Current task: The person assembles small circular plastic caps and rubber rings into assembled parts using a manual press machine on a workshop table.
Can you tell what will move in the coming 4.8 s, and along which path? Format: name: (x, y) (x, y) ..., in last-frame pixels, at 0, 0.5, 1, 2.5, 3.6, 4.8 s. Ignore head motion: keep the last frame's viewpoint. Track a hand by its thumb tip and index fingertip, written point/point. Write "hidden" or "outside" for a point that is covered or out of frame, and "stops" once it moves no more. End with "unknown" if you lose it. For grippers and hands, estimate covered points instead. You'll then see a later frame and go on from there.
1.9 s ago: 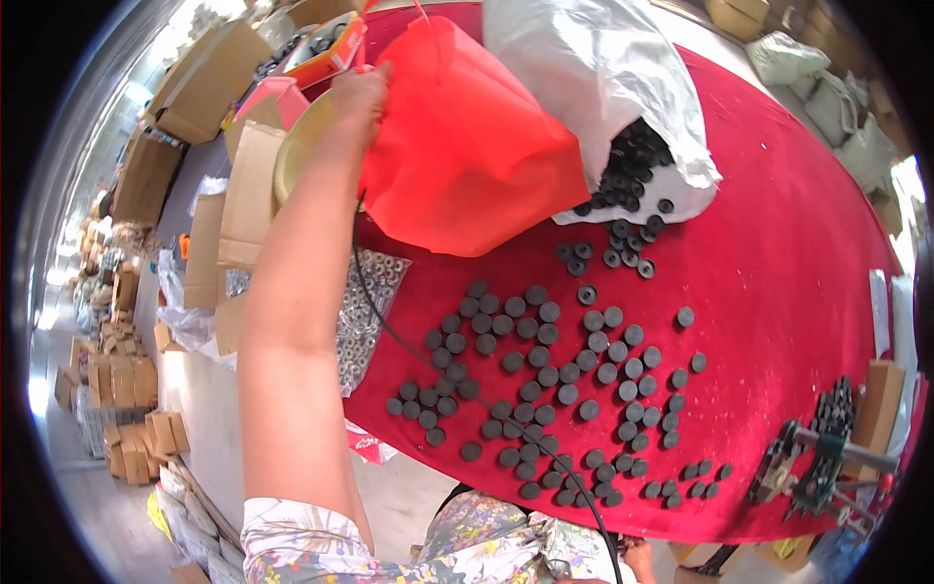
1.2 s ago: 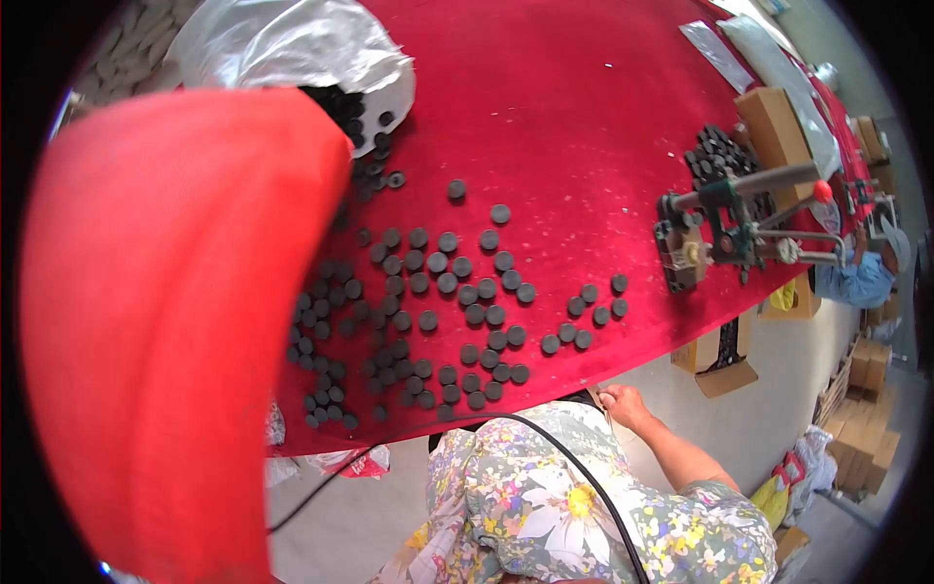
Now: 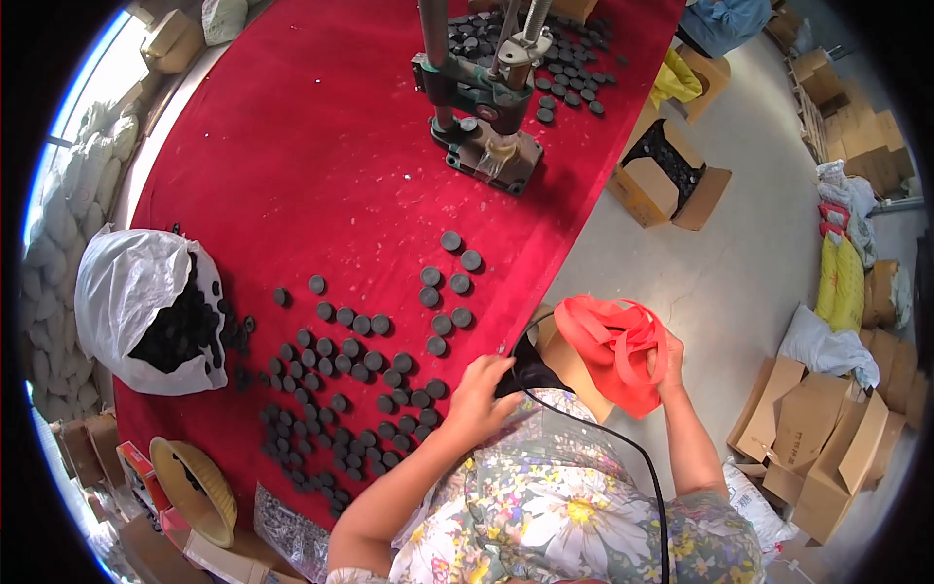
red fabric bag: (613, 350) (589, 290) hidden (573, 264) stops
left hand: (521, 398)/(513, 361) (494, 405)/(497, 391) (500, 403)/(501, 393) (466, 410)/(472, 407) (487, 388)/(467, 388) (478, 264)/(448, 242)
right hand: (648, 343)/(641, 330) (590, 276)/(579, 268) (565, 260)/(558, 254) (557, 238)/(554, 232) (499, 139)/(475, 105) (487, 143)/(472, 131)

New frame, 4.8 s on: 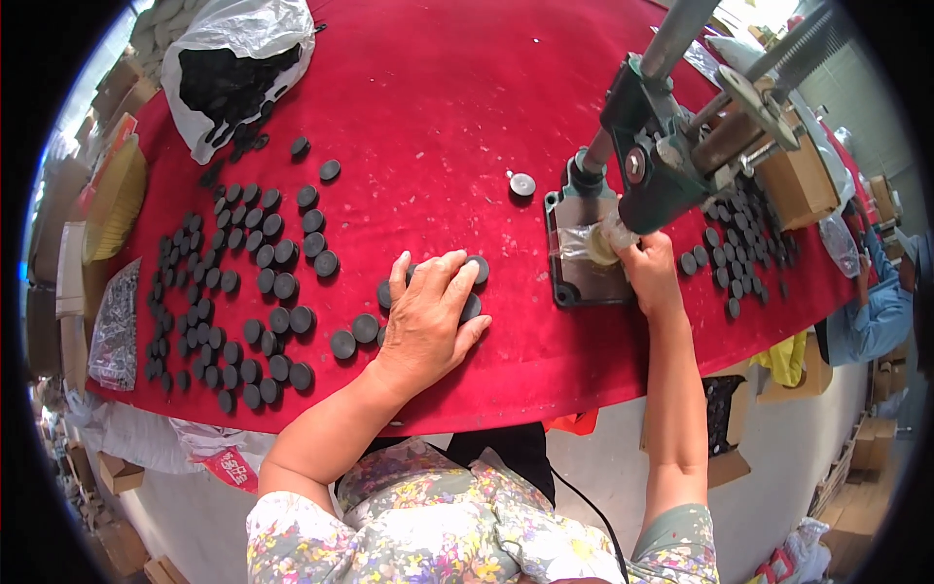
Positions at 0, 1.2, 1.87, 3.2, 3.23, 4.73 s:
green manual press machine: (649, 168) (599, 190) (454, 231) (458, 221) (451, 222) (368, 254)
left hand: (478, 324)/(474, 269) (426, 295)/(424, 277) (377, 285)/(386, 273) (395, 332)/(387, 263) (391, 331)/(382, 267) (444, 486)/(434, 471)
right hand: (612, 230)/(610, 206) (539, 213)/(543, 168) (429, 237)/(436, 204) (493, 219)/(509, 200) (487, 216)/(503, 196) (458, 482)/(453, 460)

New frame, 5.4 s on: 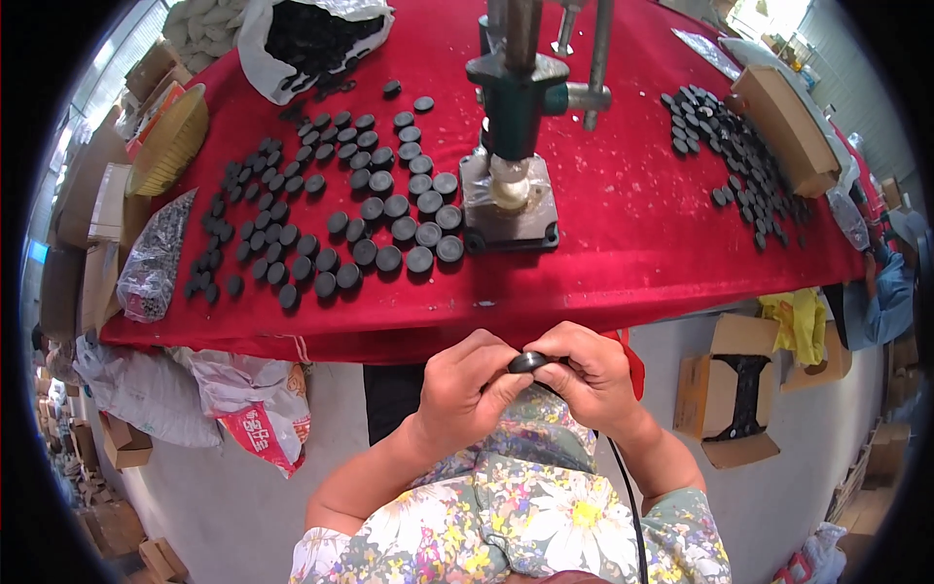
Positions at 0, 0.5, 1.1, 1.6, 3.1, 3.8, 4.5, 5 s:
black round plastic cap: (528, 362) (530, 278) (511, 267) (530, 252) (516, 275) (499, 198) stops
left hand: (530, 378)/(520, 363) (529, 281)/(523, 272) (511, 287)/(519, 228) (546, 263)/(547, 227) (537, 298)/(518, 249) (525, 216)/(504, 183) (522, 222)/(503, 193) (519, 217)/(502, 185)
right hand: (535, 374)/(533, 354) (541, 295)/(541, 261) (519, 290)/(515, 247) (547, 276)/(538, 246) (534, 264)/(523, 262) (597, 237)/(585, 234) outside outside

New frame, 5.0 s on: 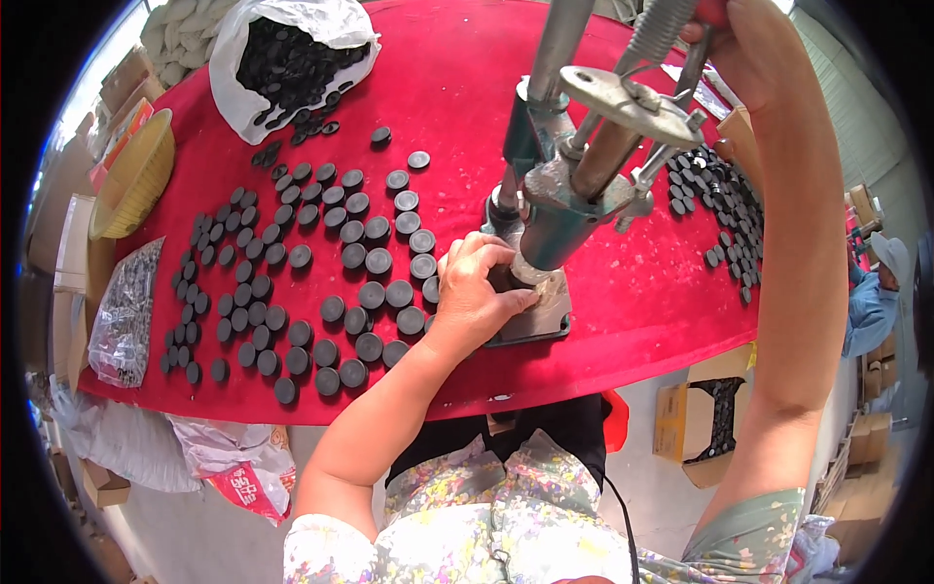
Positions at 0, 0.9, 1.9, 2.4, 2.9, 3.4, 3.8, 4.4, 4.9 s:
black round plastic cap: (504, 276) (505, 279) (516, 271) (512, 277) (490, 295) (503, 283) (589, 307) stops
black round plastic cap: hidden hidden hidden hidden hidden hidden hidden (466, 348) (506, 284)
left hand: (527, 298)/(510, 263) (522, 312)/(516, 254) (523, 320)/(514, 265) (521, 315)/(509, 264) (499, 304)/(492, 261) (523, 290)/(509, 258) (508, 293)/(501, 255) (472, 359)/(462, 323) (511, 297)/(496, 266)
right hand: outside (782, 441)/(744, 440) (701, 461)/(674, 469) (689, 471)/(662, 466) (814, 394)/(769, 394) (879, 236)/(841, 226) (883, 248)/(846, 223) (868, 232)/(827, 191) (871, 244)/(840, 208)

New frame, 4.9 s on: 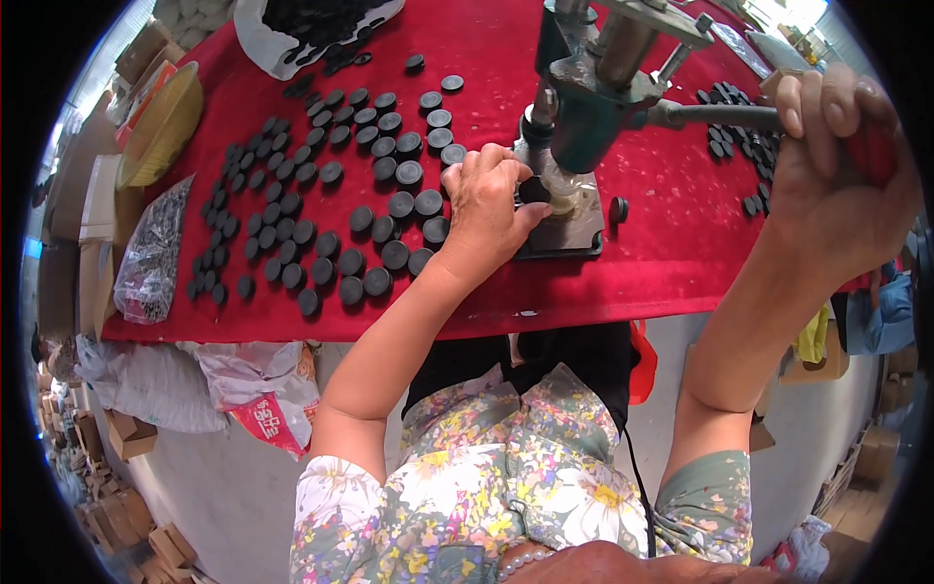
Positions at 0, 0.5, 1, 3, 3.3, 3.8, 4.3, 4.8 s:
black round plastic cap: (534, 191) (554, 190) (593, 176) stops
black round plastic cap: hidden hidden hidden (522, 196) (535, 187) (616, 186) stops
black round plastic cap: hidden hidden hidden hidden hidden hidden (483, 183) (507, 182)
left hand: (541, 213)/(526, 181) (554, 219)/(535, 174) (538, 232)/(523, 190) (526, 221)/(515, 186) (563, 213)/(547, 181) (537, 209)/(525, 143) (496, 209)/(492, 170) (513, 200)/(499, 169)

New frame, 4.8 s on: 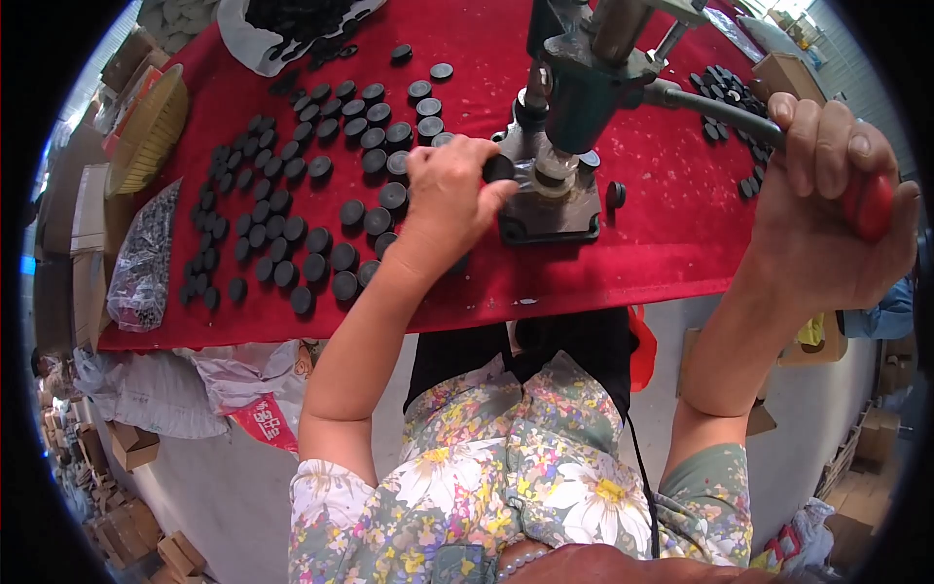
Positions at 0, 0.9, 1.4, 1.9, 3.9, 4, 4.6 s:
black round plastic cap: (499, 169) (534, 171) (537, 170) (605, 183) stops
black round plastic cap: hidden hidden hidden hidden (526, 172) (525, 172) (549, 173)
left hand: (506, 187)/(491, 157) (559, 199)/(541, 157) (565, 197)/(543, 153) (519, 188)/(507, 144) (555, 196)/(540, 158) (554, 195)/(540, 158) (538, 206)/(525, 165)

